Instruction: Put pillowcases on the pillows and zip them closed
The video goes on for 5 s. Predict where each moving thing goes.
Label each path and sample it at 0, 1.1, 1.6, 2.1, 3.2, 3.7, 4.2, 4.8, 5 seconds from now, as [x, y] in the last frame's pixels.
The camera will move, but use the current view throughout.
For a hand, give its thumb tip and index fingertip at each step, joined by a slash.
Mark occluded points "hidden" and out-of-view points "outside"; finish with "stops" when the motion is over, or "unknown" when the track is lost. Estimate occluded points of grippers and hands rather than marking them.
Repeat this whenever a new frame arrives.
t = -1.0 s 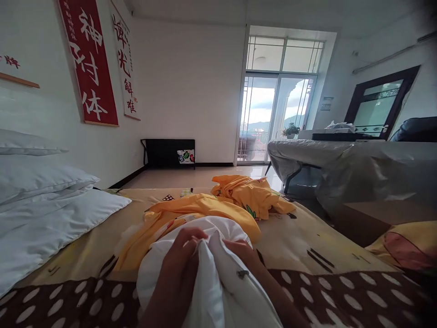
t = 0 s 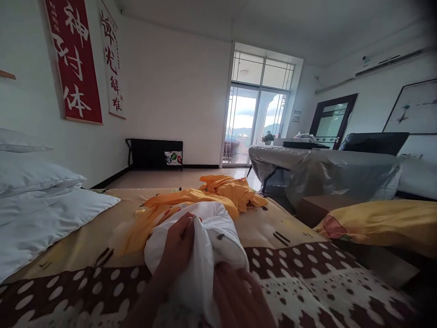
white pillow: [197, 248] [228, 252] [254, 276] [243, 255] [226, 250] [219, 266] [223, 256] [227, 247] [225, 246]
yellow pillowcase: [167, 208] [167, 208] [174, 220] [180, 232] [168, 228] [171, 218] [169, 222] [177, 220] [176, 218]
left hand: [197, 220]/[195, 237] [233, 203]/[232, 214] unknown
right hand: [220, 301]/[206, 284] [242, 226]/[245, 227] [283, 247]/[272, 241] [249, 216]/[251, 220] [226, 209]/[225, 206] [206, 226]/[204, 228] unknown

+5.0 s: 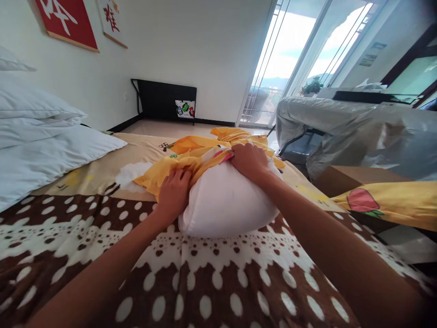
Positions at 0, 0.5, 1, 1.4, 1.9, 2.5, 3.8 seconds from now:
white pillow: [227, 199] [228, 195] [230, 210] [233, 216] [243, 210] [244, 199] [250, 194]
yellow pillowcase: [181, 167] [178, 164] [177, 174] [180, 178] [189, 173] [195, 162] [215, 149]
left hand: [189, 183]/[190, 177] [211, 169]/[205, 174] [206, 198]/[205, 202] [211, 203]/[208, 207] [199, 229]/[209, 209] [203, 192]/[207, 192] [209, 167]/[216, 171]
right hand: [236, 155]/[235, 157] [237, 150]/[241, 152] [227, 171]/[236, 168] [231, 226]/[226, 197] [238, 189]/[245, 187] [252, 183]/[258, 170] [256, 193]/[266, 176]

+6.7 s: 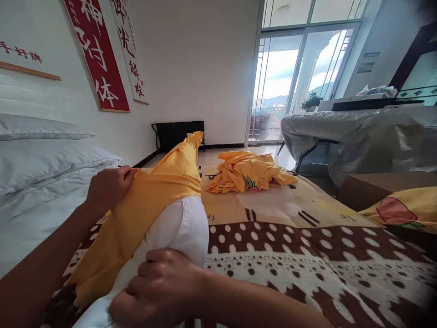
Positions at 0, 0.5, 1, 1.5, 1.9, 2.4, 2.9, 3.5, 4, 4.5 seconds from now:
white pillow: [167, 251] [173, 246] [149, 256] [155, 243] [145, 249] [147, 234] [146, 227] [163, 208] [155, 190] [144, 164]
yellow pillowcase: [147, 205] [164, 193] [165, 180] [144, 190] [143, 185] [121, 199] [123, 191] [155, 169] [143, 148] [152, 55]
left hand: [136, 169]/[131, 179] [158, 220]/[158, 222] [138, 207]/[137, 213] [125, 223]/[126, 223] [133, 217]/[124, 225] [132, 235]/[130, 225] [114, 229]/[123, 226] [136, 176]/[144, 192] [156, 178]/[153, 208] unknown
right hand: [122, 309]/[140, 306] [133, 291]/[147, 295] [143, 232]/[149, 234] [128, 217]/[133, 215] [156, 257]/[162, 215] [150, 196]/[148, 192] [158, 198]/[157, 193] [158, 267]/[151, 244] unknown

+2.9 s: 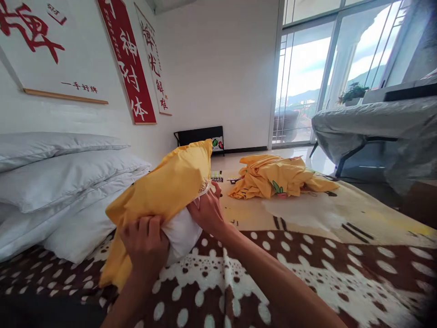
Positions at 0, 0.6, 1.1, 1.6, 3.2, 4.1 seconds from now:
white pillow: [179, 223] [196, 206] [192, 190] [186, 167] [229, 239] [210, 215]
yellow pillowcase: [160, 191] [188, 172] [187, 154] [195, 84] [266, 218] [270, 225]
left hand: [155, 222]/[161, 220] [173, 178]/[180, 192] [199, 178]/[195, 203] [103, 92]/[72, 114] [190, 204]/[195, 204] [198, 249]/[188, 250]
right hand: [188, 198]/[187, 194] [190, 260]/[184, 239] unknown

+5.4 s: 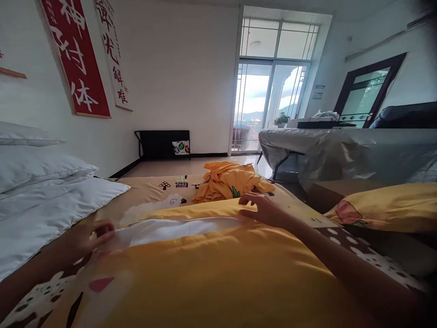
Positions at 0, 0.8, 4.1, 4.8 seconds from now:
white pillow: [188, 232] [186, 213] [129, 273] [122, 279]
yellow pillowcase: [205, 264] [207, 258] [157, 228] [173, 228]
right hand: [240, 216]/[240, 213] [261, 191]/[256, 189] [271, 167]/[272, 169] [172, 199]/[157, 198]

